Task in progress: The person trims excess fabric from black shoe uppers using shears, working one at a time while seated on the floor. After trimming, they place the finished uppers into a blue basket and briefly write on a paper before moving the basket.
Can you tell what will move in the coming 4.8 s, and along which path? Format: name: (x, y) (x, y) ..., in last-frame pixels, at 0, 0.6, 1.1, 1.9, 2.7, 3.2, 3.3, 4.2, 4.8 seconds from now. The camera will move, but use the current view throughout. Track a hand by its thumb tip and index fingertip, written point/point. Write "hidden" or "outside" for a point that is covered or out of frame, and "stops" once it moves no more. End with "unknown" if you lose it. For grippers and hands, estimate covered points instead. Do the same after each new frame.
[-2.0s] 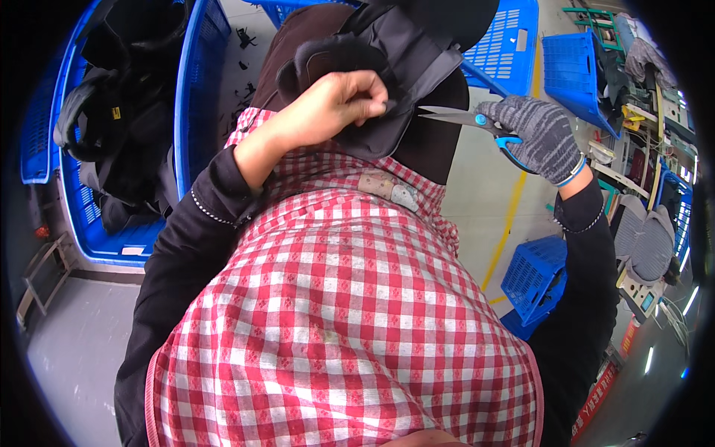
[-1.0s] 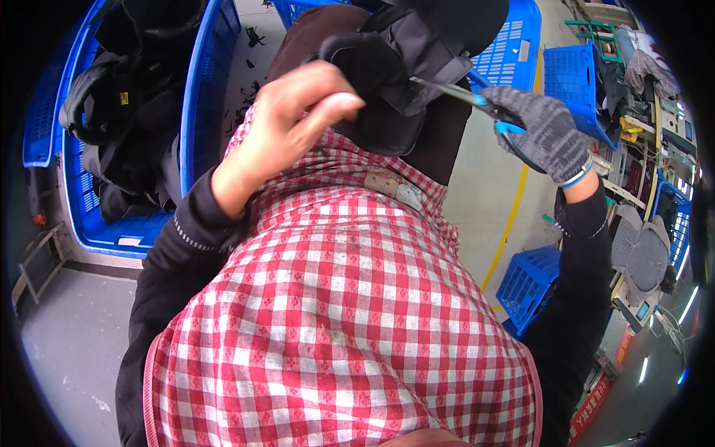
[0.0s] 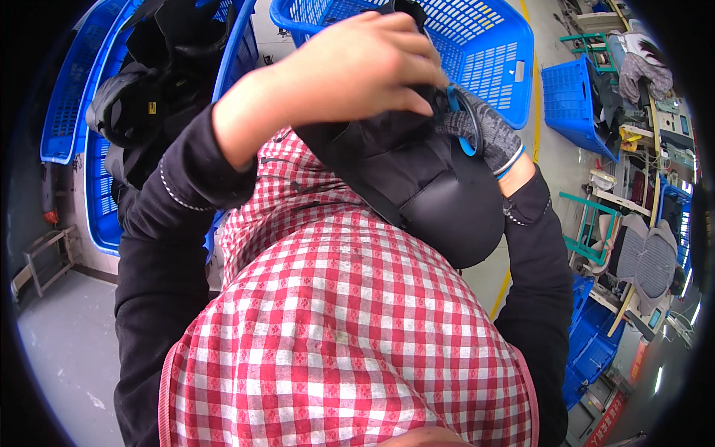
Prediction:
blue-handled shears: (451, 95) (433, 89) (463, 135) (451, 121) (434, 121) (430, 119) (437, 111) (428, 100) (403, 153)
black shoe upper: (408, 168) (393, 166) (394, 180) (394, 182) (393, 182) (391, 175) (385, 171) (349, 82) (356, 89)
left hand: (417, 102)/(434, 78) (377, 90)/(401, 83) (393, 115)/(398, 110) (390, 104)/(398, 105) (390, 108)/(395, 105) (391, 73)/(388, 66) (380, 61)/(378, 38) (347, 101)/(325, 28) (358, 123)/(334, 42)
right hand: (436, 120)/(433, 96) (426, 126)/(425, 97) (478, 152)/(472, 126) (467, 129)/(460, 108) (457, 125)/(455, 108) (455, 127)/(453, 111) (458, 132)/(456, 111) (399, 137)/(412, 101) (389, 175)/(389, 149)

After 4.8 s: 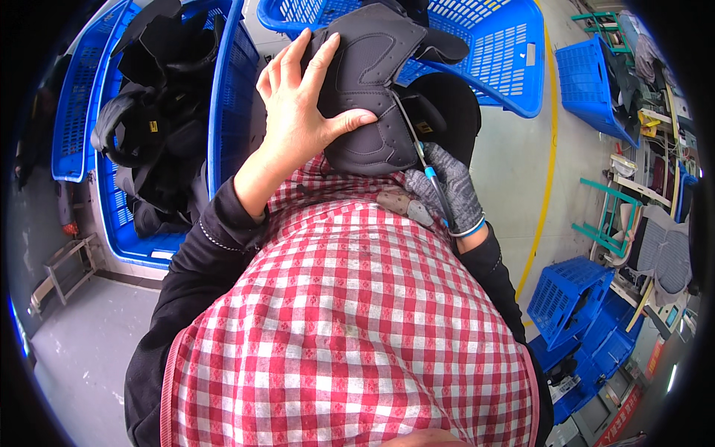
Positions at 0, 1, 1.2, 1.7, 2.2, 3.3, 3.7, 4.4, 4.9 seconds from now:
blue-handled shears: (421, 151) (425, 140) (429, 141) (507, 82) (422, 141) (423, 174) (431, 153) (434, 143) (429, 140)
black shoe upper: (369, 89) (374, 91) (374, 90) (394, 103) (374, 89) (400, 91) (402, 90) (400, 85) (401, 84)
left hand: (373, 124)/(341, 42) (381, 125)/(348, 44) (378, 126)/(338, 43) (417, 52)/(426, 31) (325, 93)/(325, 49) (346, 82)/(364, 49) (348, 86)/(365, 53) (355, 86)/(370, 54) (360, 88)/(375, 56)
right hand: (408, 174)/(407, 146) (417, 162)/(424, 133) (420, 161)/(427, 133) (496, 97)/(481, 83) (378, 192)/(420, 124) (428, 193)/(416, 181) (431, 166)/(418, 154) (434, 166)/(424, 152) (444, 143)/(419, 146)

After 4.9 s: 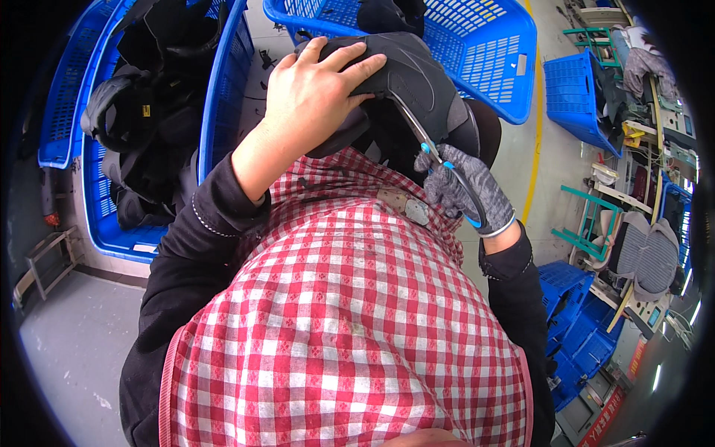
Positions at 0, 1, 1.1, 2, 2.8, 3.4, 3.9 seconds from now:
blue-handled shears: (429, 148) (411, 149) (412, 150) (394, 140) (398, 136) (497, 128) (476, 43)
black shoe upper: (404, 89) (398, 97) (397, 97) (376, 92) (379, 92) (423, 86) (380, 98)
left hand: (363, 91)/(382, 60) (360, 96)/(374, 73) (362, 97)/(375, 76) (332, 88)/(354, 83) (340, 82)/(358, 86) (383, 89)/(394, 66) (396, 73)/(388, 14)
right hand: (444, 151)/(418, 152) (416, 164)/(398, 159) (418, 165)/(398, 165) (395, 167)/(385, 156) (396, 164)/(393, 144) (475, 119)/(472, 110) (441, 90)/(457, 55)

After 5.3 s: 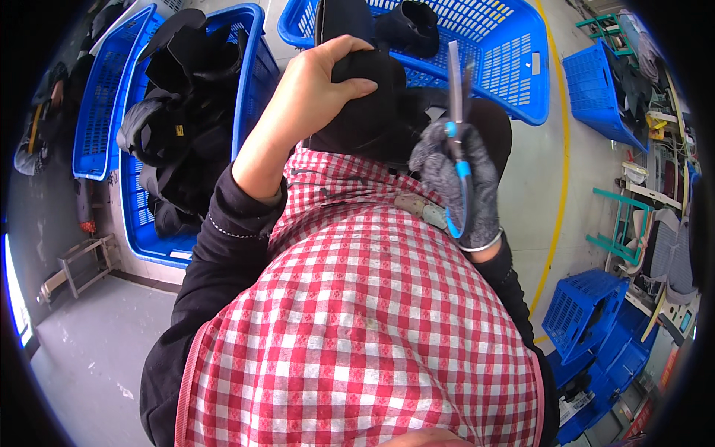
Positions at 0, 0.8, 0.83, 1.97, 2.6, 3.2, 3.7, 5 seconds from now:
blue-handled shears: (455, 130) (446, 133) (447, 132) (435, 145) (476, 135) (464, 145) (473, 146) (502, 150)
black shoe upper: (357, 89) (394, 106) (392, 106) (395, 111) (391, 106) (407, 108) (413, 105) (426, 115)
left hand: (369, 86)/(370, 53) (400, 106)/(402, 95) (398, 105)/(399, 94) (388, 119)/(391, 106) (392, 94)/(398, 84) (431, 97)/(439, 87) (439, 97)/(447, 87) (455, 104)/(464, 95)
right hand: (458, 135)/(431, 126) (437, 157)/(447, 131) (436, 155)/(446, 129) (438, 168)/(441, 139) (470, 147)/(455, 135) (455, 168)/(450, 146) (470, 172)/(462, 142) (493, 184)/(498, 154)

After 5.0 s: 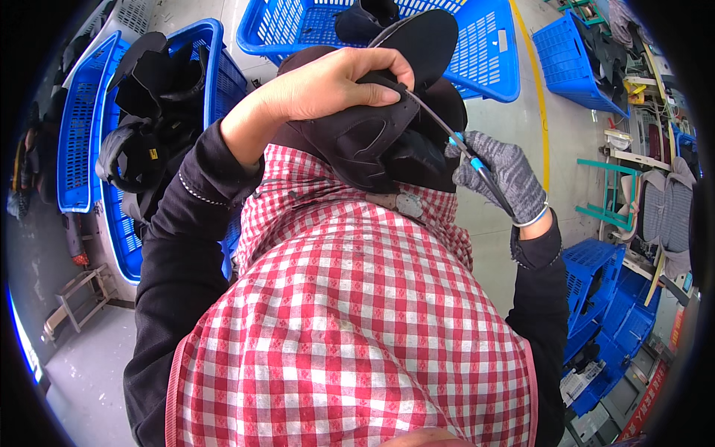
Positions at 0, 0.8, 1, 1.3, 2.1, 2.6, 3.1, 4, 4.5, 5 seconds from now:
blue-handled shears: (457, 140) (454, 146) (453, 139) (446, 136) (518, 80) (433, 89) (421, 99) (444, 70) (463, 62) (470, 61)
black shoe upper: (369, 117) (372, 126) (372, 126) (370, 125) (271, 103) (250, 113) (116, 165) (131, 258) hidden hidden
left hand: (398, 101)/(407, 90) (393, 105)/(401, 93) (396, 107)/(403, 95) (393, 104)/(398, 91) (221, 100)/(226, 89) (198, 116)/(205, 108) (131, 166)/(125, 163) (151, 228)/(158, 232) (320, 7)/outside (370, 7)/(373, 4)
right hand: (452, 177)/(453, 145) (458, 172)/(448, 154) (454, 167)/(449, 147) (463, 137)/(439, 139) (476, 87)/(493, 69) (414, 118)/(420, 96) (405, 118)/(406, 100) (432, 75)/(425, 71) (472, 71)/(445, 67) (471, 69)/(442, 80)

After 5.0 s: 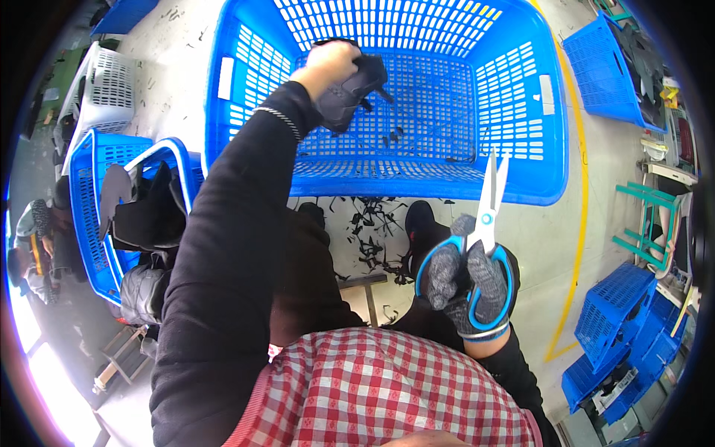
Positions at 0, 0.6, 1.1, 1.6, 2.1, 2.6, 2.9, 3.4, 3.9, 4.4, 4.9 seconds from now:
blue-handled shears: (486, 219) (529, 323) (487, 315) (475, 283) (498, 283) (466, 285) (484, 328) (472, 306) (448, 328) (469, 317) (664, 219)
black shoe upper with yellow tag: (349, 87) (367, 321) (382, 283) (408, 281) (383, 302) (376, 284) (372, 296) (370, 290) (380, 293) (377, 335) (354, 317)
left hand: (350, 65)/(353, 58) (259, 307)/(288, 288) (306, 197)/(325, 180) outside (406, 383)/(400, 359) (407, 333)/(408, 324) (398, 326)/(400, 318) (397, 316)/(399, 308) (399, 320)/(399, 316) (369, 346)/(358, 333) (258, 317)/(247, 296)
right hand: (484, 247)/(442, 255) (483, 339)/(505, 294) (436, 332)/(466, 303) (431, 309)/(454, 274) (448, 306)/(458, 278) (427, 315)/(441, 278) (470, 353)/(478, 320) (503, 311)/(478, 288) (454, 328)/(443, 309) (498, 316)/(471, 305) (635, 254)/(606, 207)

